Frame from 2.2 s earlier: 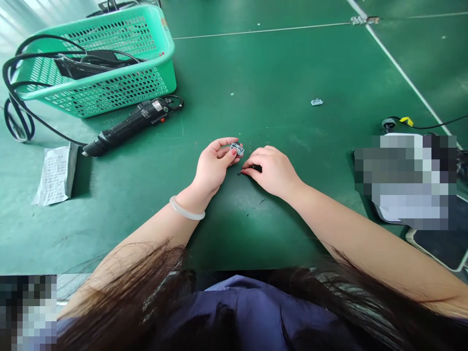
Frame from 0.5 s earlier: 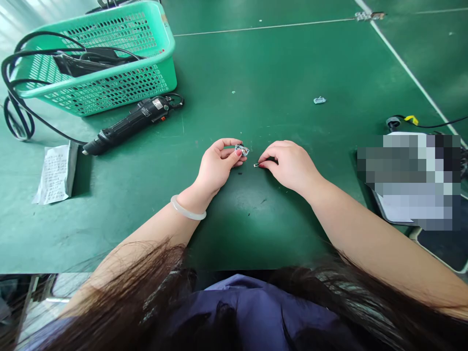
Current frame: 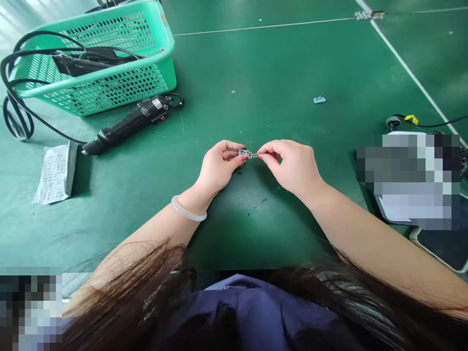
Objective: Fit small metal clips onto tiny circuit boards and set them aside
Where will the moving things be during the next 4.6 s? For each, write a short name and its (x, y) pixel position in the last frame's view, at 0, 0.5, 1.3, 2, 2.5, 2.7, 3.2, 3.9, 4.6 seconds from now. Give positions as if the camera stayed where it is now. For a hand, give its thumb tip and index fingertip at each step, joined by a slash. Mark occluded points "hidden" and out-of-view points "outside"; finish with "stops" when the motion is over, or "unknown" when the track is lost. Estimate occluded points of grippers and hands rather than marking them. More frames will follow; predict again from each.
right hand: (263, 154)/(258, 158) (257, 156)/(252, 163) (256, 154)/(253, 157) (256, 155)/(253, 161) (257, 155)/(253, 160) (257, 154)/(252, 157) (256, 155)/(251, 157) (256, 155)/(247, 157) (241, 177)/(237, 175)

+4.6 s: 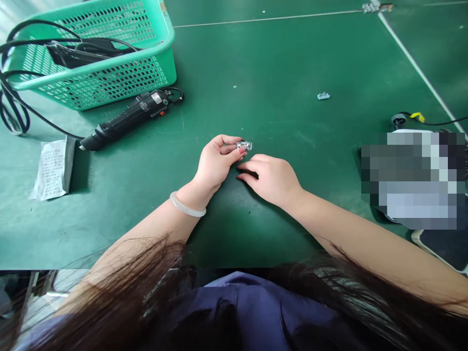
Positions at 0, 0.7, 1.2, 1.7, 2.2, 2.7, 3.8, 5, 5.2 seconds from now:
tiny black plastic piece: hidden (247, 174) (253, 151) hidden hidden hidden hidden hidden hidden
left hand: (248, 148)/(239, 143) (246, 148)/(239, 144) (250, 149)/(240, 144) (253, 152)/(242, 147) (252, 153)/(243, 148) (255, 153)/(244, 148) (255, 154)/(245, 149) (256, 159)/(245, 149) (254, 158)/(244, 149)
right hand: (241, 174)/(237, 172) (250, 172)/(246, 170) (257, 153)/(252, 155) (256, 151)/(251, 152) (255, 151)/(252, 147) (255, 153)/(252, 149) stops

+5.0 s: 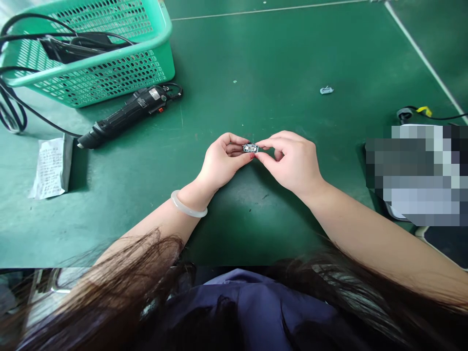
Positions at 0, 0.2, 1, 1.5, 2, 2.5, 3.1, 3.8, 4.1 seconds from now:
tiny circuit board: (250, 148) (250, 148) (250, 147) (250, 146) (243, 152) (151, 171) (116, 203) (117, 204) (98, 197)
left hand: (257, 156)/(246, 146) (255, 155)/(244, 146) (251, 154)/(241, 146) (253, 155)/(243, 141) (247, 151)/(254, 145) (160, 173)/(163, 164) (119, 203)/(121, 197) (120, 204)/(120, 199) (117, 195)/(111, 193)

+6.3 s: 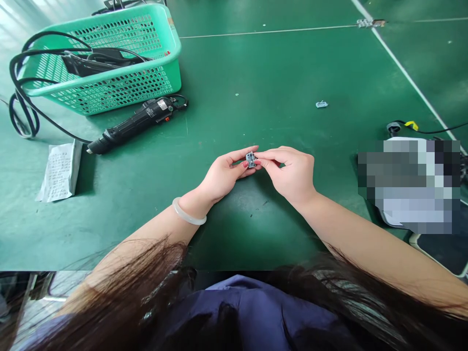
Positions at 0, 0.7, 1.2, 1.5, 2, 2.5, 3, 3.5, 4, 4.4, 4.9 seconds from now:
tiny circuit board: (251, 159) (249, 157) (247, 156) (250, 158) (252, 159) (251, 159) (248, 157) (232, 149) (242, 155) (246, 164) hidden
left hand: (251, 162)/(259, 148) (255, 159)/(257, 147) (251, 157)/(254, 147) (255, 165)/(258, 146) (254, 168)/(259, 148) (253, 167)/(256, 148) (249, 160)/(251, 151) (231, 148)/(234, 141) (239, 154)/(246, 147) (247, 164)/(256, 158) (247, 167)/(258, 164)
right hand: (259, 156)/(252, 159) (260, 155)/(254, 161) (258, 158)/(251, 161) (258, 157)/(254, 161) (257, 158)/(255, 161) (256, 161)/(255, 163) (255, 159)/(254, 159) (248, 164)/(245, 168) (261, 153)/(255, 162) (254, 160)/(249, 172) (254, 161)/(249, 171)

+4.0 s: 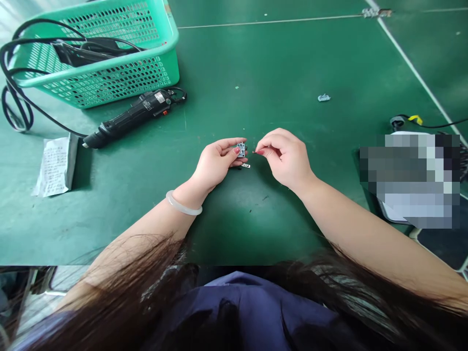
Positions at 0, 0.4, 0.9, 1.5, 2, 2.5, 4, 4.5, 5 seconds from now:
tiny circuit board: (241, 149) (245, 159) hidden hidden (246, 158) (238, 149) stops
left hand: (238, 148)/(245, 141) (246, 159)/(255, 153) (246, 162)/(257, 159) (246, 161)/(257, 161) (243, 156)/(251, 150) (235, 149)/(241, 143) (239, 147)/(239, 145) stops
right hand: (260, 147)/(254, 156) (253, 154)/(248, 167) (254, 155)/(248, 166) (253, 157)/(248, 167) (257, 151)/(251, 160) (248, 164)/(244, 168) (257, 158)/(253, 165) (260, 157)/(252, 160) (258, 161)/(255, 162)

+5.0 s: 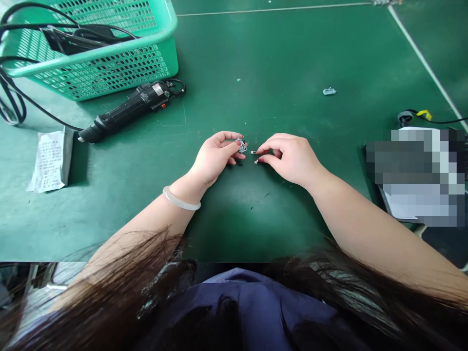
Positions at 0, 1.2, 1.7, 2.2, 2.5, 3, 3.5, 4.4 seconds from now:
tiny circuit board: (242, 145) (248, 143) (236, 137) (250, 144) (252, 146) (249, 142) stops
small metal clip: (256, 162) (256, 162) (256, 162) (256, 162) (256, 162) (256, 162) (256, 157) (265, 147)
tiny black plastic piece: (240, 163) (240, 163) (240, 163) (257, 142) hidden hidden hidden hidden
left hand: (241, 142)/(242, 140) (242, 143)/(242, 140) (232, 136)/(231, 133) (247, 141)/(241, 141) (255, 143)/(243, 145) (251, 142)/(240, 142) (247, 143)/(240, 142) (250, 146)/(241, 144)
right hand: (259, 157)/(257, 158) (262, 143)/(257, 145) (240, 167)/(239, 167) (255, 139)/(257, 145) (254, 141)/(257, 145) (259, 142)/(258, 142) (259, 150)/(255, 157) (270, 144)/(267, 150)

